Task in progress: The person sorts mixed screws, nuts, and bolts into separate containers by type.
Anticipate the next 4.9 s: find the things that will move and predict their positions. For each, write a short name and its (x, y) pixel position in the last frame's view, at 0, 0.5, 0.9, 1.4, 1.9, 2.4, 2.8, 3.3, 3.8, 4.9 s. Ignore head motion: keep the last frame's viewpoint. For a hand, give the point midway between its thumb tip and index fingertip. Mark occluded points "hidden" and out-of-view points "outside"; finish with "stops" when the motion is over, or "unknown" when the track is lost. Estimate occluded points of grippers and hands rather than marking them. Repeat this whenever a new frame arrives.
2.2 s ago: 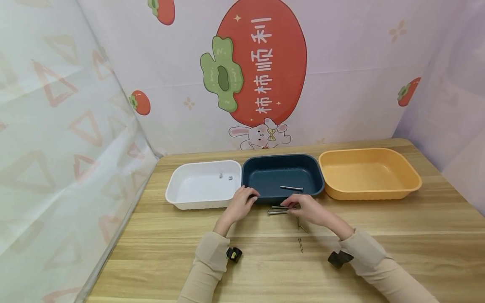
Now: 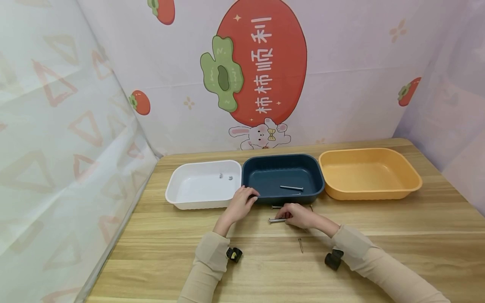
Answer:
long silver bolt: (279, 221) (280, 219) (282, 217) (284, 210) (287, 200) (290, 191) (292, 184) (292, 180) (292, 178) hidden
right hand: (282, 222) (284, 221) (285, 219) (288, 211) (290, 202) (294, 193) (296, 186) (296, 182) (296, 178) (290, 188)

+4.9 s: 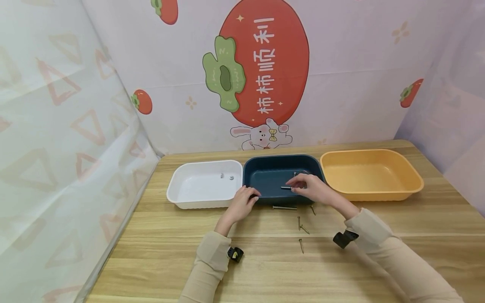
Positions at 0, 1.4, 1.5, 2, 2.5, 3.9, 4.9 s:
long silver bolt: (285, 208) (285, 208) (285, 208) (282, 207) (283, 211) stops
right hand: (291, 188) (288, 213) stops

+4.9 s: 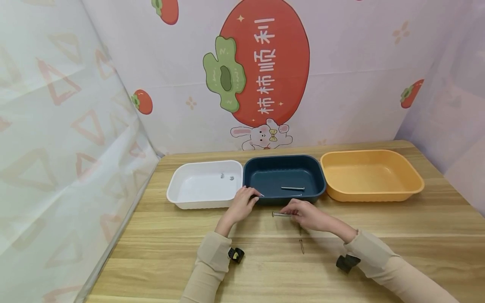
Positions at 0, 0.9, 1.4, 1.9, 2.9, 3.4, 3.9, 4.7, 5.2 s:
long silver bolt: (283, 215) (287, 200) (288, 193) (288, 189) (290, 195) stops
left hand: (260, 198) (260, 198) (260, 198) (259, 198) (261, 197) (277, 198) (293, 209) (297, 218) (298, 222)
right hand: (287, 216) (290, 202) (291, 195) (291, 191) (304, 185) (326, 185) (348, 186) (377, 190) (382, 193)

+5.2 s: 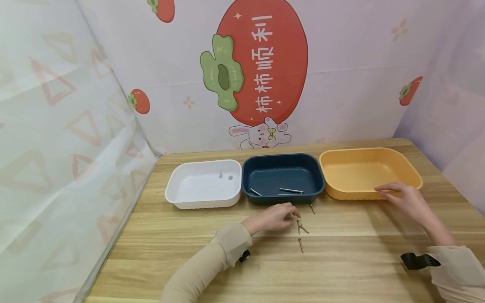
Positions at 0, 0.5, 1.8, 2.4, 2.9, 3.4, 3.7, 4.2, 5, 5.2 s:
thin brass screw: (299, 226) (298, 227) (299, 226) (304, 218) (313, 216) (326, 211) (332, 206) (342, 197) (348, 186) (348, 185)
left hand: (297, 221) (299, 224) (296, 227) (301, 219) (311, 218) (324, 213) (331, 209) (341, 198) (346, 188) (347, 188)

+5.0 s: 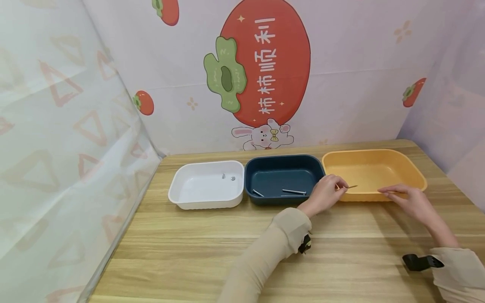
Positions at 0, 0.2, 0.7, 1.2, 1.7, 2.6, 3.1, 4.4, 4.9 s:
thin brass screw: (351, 187) (351, 186) (355, 180) (359, 174) stops
left hand: (349, 190) (349, 189) (349, 184) (341, 188) (332, 198) (320, 219) (315, 226) (309, 231) (308, 232)

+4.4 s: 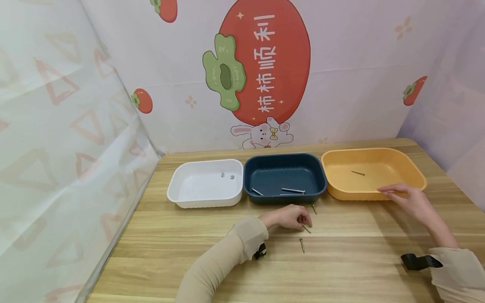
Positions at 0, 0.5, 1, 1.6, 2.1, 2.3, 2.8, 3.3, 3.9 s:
thin brass screw: (307, 228) (307, 229) (307, 228) (311, 219) (318, 215) (322, 214) (330, 210) (339, 201) (344, 194)
left hand: (308, 230) (307, 231) (308, 230) (312, 222) (319, 217) (322, 216) (331, 212) (340, 204) (343, 197)

